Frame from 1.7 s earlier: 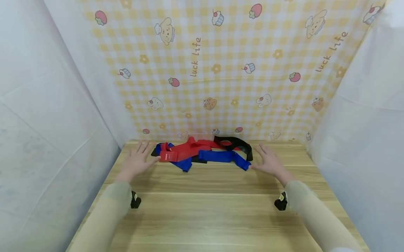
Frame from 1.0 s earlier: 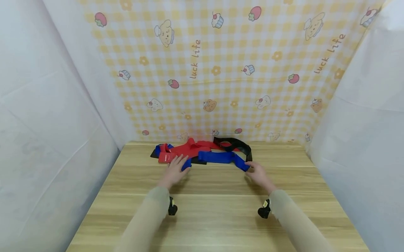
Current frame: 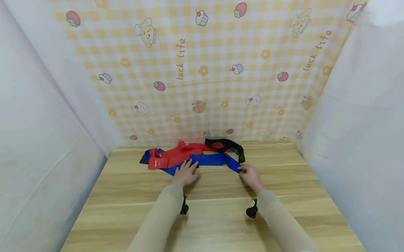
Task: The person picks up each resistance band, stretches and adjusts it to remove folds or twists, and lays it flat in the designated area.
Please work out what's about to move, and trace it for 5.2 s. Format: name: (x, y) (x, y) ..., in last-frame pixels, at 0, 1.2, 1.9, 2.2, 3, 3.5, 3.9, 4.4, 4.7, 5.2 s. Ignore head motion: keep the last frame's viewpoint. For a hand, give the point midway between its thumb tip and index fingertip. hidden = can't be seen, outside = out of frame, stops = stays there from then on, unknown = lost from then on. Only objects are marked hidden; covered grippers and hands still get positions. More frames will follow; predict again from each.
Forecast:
blue resistance band: (216, 160) (217, 160) (212, 172) (209, 183) (204, 194) stops
right hand: (238, 173) (237, 172) (243, 167) (241, 177) (235, 183) stops

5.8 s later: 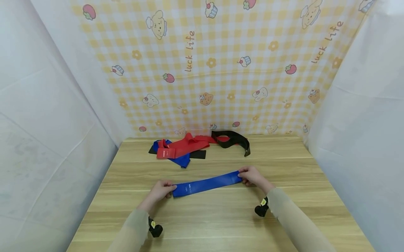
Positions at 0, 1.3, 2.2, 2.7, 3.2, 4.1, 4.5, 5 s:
blue resistance band: (208, 184) (208, 184) (207, 182) (208, 182) (199, 184) (206, 182) (211, 183) (215, 183)
left hand: (172, 190) (180, 194) (181, 210) (184, 212) (173, 215) (189, 217) (200, 217) (212, 216)
right hand: (237, 175) (234, 166) (225, 156) (223, 154) (215, 158) (216, 151) (219, 149) (219, 149)

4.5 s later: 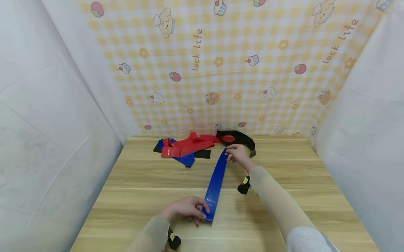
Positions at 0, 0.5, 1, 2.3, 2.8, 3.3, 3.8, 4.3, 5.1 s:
left hand: (205, 218) (217, 217) (219, 214) (219, 212) (219, 212) (219, 212) (218, 210) (215, 201) (213, 184)
right hand: (225, 150) (224, 149) (222, 150) (217, 154) (217, 156) (237, 150) (252, 151) (251, 153) (254, 152)

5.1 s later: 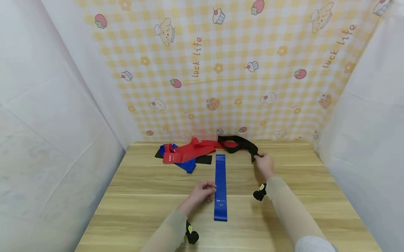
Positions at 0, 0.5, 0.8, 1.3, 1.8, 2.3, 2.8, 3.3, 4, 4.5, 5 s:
black resistance band: (241, 143) (236, 143) (228, 140) (218, 137) (208, 136) (196, 145) (200, 148) (201, 158) (212, 172) (213, 178) (213, 181)
left hand: (214, 190) (211, 185) (211, 177) (207, 159) (199, 153) (197, 154) (190, 162) (178, 166) (182, 178) (188, 180) (184, 183)
right hand: (255, 156) (245, 140) (235, 132) (222, 125) (210, 125) (200, 133) (204, 138) (219, 146) (239, 161) (242, 168) (240, 170)

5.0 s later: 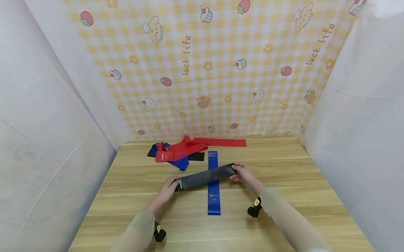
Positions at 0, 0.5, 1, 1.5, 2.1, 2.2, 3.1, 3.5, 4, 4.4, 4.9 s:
black resistance band: (206, 177) (205, 181) (205, 180) (203, 182) (203, 178) (204, 178) (211, 177) (214, 176) (218, 177) (223, 177) (226, 176)
left hand: (177, 180) (175, 184) (174, 185) (174, 184) (177, 187) (178, 188) (186, 191) (193, 196) (201, 200) (210, 202) (220, 206)
right hand: (231, 165) (228, 169) (228, 168) (226, 167) (227, 161) (228, 159) (231, 153) (232, 151) (233, 148) (234, 145) (231, 141)

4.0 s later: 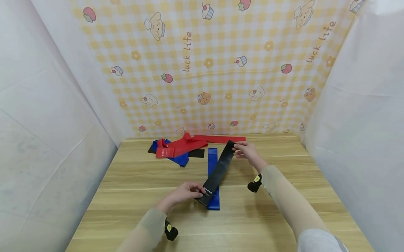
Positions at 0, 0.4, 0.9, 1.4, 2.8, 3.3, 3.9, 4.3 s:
black resistance band: (218, 174) (223, 173) (226, 173) (226, 173) (227, 174) stops
left hand: (201, 195) (209, 197) (219, 201) (222, 203) (226, 205) stops

